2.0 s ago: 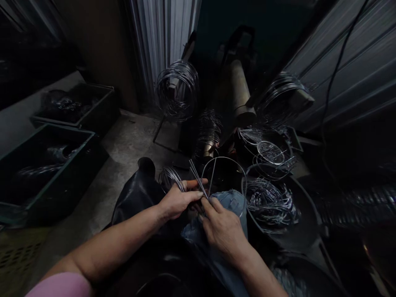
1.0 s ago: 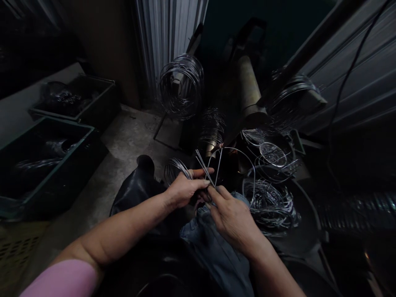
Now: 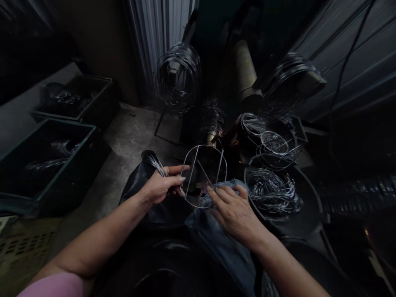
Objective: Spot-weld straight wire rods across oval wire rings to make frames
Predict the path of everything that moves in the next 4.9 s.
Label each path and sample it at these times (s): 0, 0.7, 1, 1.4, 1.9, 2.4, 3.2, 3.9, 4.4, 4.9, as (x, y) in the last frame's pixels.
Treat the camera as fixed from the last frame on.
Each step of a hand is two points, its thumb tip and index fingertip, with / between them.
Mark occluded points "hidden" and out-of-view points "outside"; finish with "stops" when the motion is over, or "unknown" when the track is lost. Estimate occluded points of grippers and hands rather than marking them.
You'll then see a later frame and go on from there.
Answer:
oval wire ring with cross rods: (205, 177) (202, 169) (202, 170) (203, 174) (206, 170) (206, 162) (206, 160) (199, 190) (208, 174) (211, 164)
bunch of wire rings: (157, 166) (156, 168) (155, 168) (156, 168) (158, 161) (159, 156) (157, 165) (156, 173) (164, 158) (166, 152)
bunch of straight wire rods: (205, 175) (195, 206) (220, 178) (200, 174) (201, 173) (202, 165) (196, 151) (214, 175) (221, 158) (222, 146)
left hand: (186, 178)/(189, 168) (186, 175)/(187, 164) (185, 176)/(186, 164) (186, 178)/(188, 166) (187, 173)/(190, 163) (188, 165)/(190, 155) (182, 167)/(186, 162) (180, 175)/(187, 172) (193, 165)/(195, 160) (196, 155)/(199, 150)
right hand: (213, 206)/(206, 188) (202, 223)/(183, 216) (224, 210)/(211, 194) (211, 203)/(204, 187) (213, 200)/(207, 186) (215, 188)/(209, 177) (207, 179)/(198, 168) (216, 178)/(215, 184) (219, 160)/(221, 169) (221, 146)/(223, 154)

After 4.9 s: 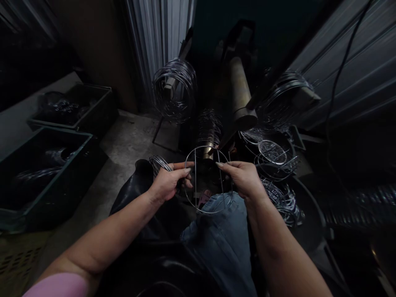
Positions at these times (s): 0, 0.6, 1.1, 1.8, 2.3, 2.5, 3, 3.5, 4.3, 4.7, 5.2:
oval wire ring with cross rods: (208, 180) (212, 189) (221, 183) (213, 165) hidden hidden hidden hidden hidden hidden hidden
oval wire ring with cross rods: hidden hidden hidden hidden hidden hidden (189, 224) (189, 221) (210, 219) (216, 202) (219, 197)
bunch of wire rings: (161, 167) (163, 170) (175, 162) (171, 179) (163, 209) (159, 222) (165, 212) (162, 211) (178, 204) (174, 196) (176, 191)
bunch of straight wire rods: (219, 161) hidden hidden hidden (181, 188) (196, 188) (230, 193) (203, 194) (274, 249) (199, 205) (198, 195)
left hand: (191, 171)/(195, 164) (205, 178)/(200, 166) (214, 172)/(211, 163) (187, 182)/(191, 180) (172, 211)/(181, 228) (160, 220)/(178, 205) (183, 228)/(193, 212) (179, 216)/(189, 210) (194, 224)/(197, 205) (196, 213)/(198, 194) (198, 209)/(203, 191)
right hand: (218, 162)/(220, 169) (232, 183)/(230, 185) (241, 179)/(240, 181) (232, 164)/(231, 168) (179, 206)/(179, 209) (193, 207)/(190, 208) (224, 212)/(219, 209) (196, 204)/(194, 206) outside/(265, 270) (202, 243)/(195, 221) (202, 228)/(196, 209)

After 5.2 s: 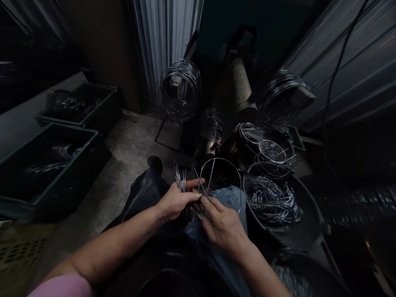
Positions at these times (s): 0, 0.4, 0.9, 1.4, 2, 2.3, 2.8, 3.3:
oval wire ring with cross rods: (220, 186) (223, 178) (227, 170) (226, 170) (200, 185) (200, 181) (205, 171) (205, 168)
bunch of wire rings: (181, 180) (183, 174) (186, 165) (185, 165) (158, 176) (159, 171) (164, 164) (165, 162)
bunch of straight wire rods: (201, 184) (204, 176) (207, 168) (209, 166) hidden hidden hidden hidden
left hand: (201, 196)/(205, 181) (205, 188)/(208, 174) (209, 179)/(212, 166) (208, 178)/(212, 166) (180, 190)/(183, 177) (181, 185)/(185, 172) (186, 175)/(188, 164) (186, 172)/(190, 162)
right hand: (204, 214)/(199, 197) (209, 205)/(203, 189) (213, 195)/(206, 181) (213, 197)/(208, 179) (206, 215)/(202, 194) (207, 210)/(203, 189) (213, 200)/(208, 180) (214, 197)/(209, 178)

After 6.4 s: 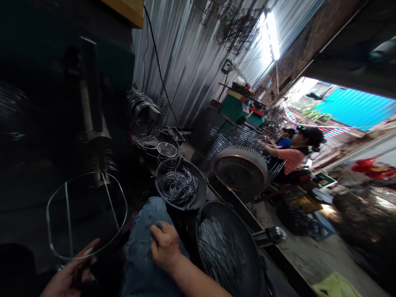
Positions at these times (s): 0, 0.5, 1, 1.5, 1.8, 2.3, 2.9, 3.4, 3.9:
oval wire ring with cross rods: hidden (62, 239) (81, 226) (107, 230) (107, 238) (96, 242) (93, 224) (96, 220) (110, 228)
bunch of wire rings: hidden outside outside outside (20, 282) outside outside outside (24, 241)
right hand: (154, 241)/(148, 232) (101, 239)/(79, 236) (10, 257)/(23, 259) (109, 231)/(109, 240) (113, 235)/(111, 244) (109, 221)/(115, 226) (101, 204)/(112, 208) (103, 199)/(111, 203) (123, 210)/(127, 209)

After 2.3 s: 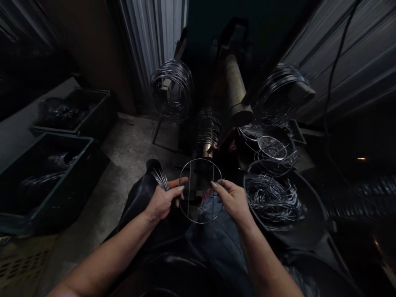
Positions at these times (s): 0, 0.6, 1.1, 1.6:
oval wire ring with cross rods: (201, 191) (204, 178) (207, 177) (213, 188)
bunch of wire rings: (160, 179) (162, 169) (165, 168) (175, 163)
left hand: (185, 186)/(187, 179) (186, 173)/(189, 167) (188, 172)/(191, 166) (206, 177)/(202, 165)
right hand: (214, 183)/(214, 189) (215, 167)/(218, 175) (217, 164)/(219, 171) (226, 183)/(227, 183)

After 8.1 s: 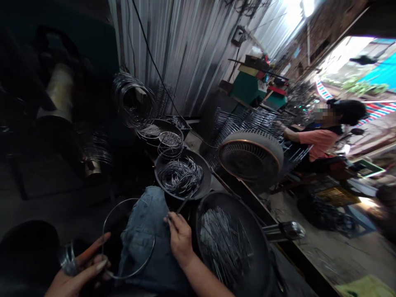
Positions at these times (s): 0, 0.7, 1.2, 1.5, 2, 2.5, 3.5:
oval wire ring with cross rods: (116, 243) (87, 225) (95, 212) (93, 202) (91, 193) (77, 210) (64, 210)
bunch of wire rings: (47, 273) outside outside outside (4, 232) outside outside
bunch of straight wire rods: (181, 207) (63, 244) (65, 232) (66, 221) (63, 207) (71, 207) (66, 210)
right hand: (173, 219)/(167, 211) (83, 291)/(67, 268) (86, 266)/(69, 254) (85, 251)/(71, 240) (82, 235)/(73, 227) (90, 251)/(67, 235) (87, 238)/(79, 223)

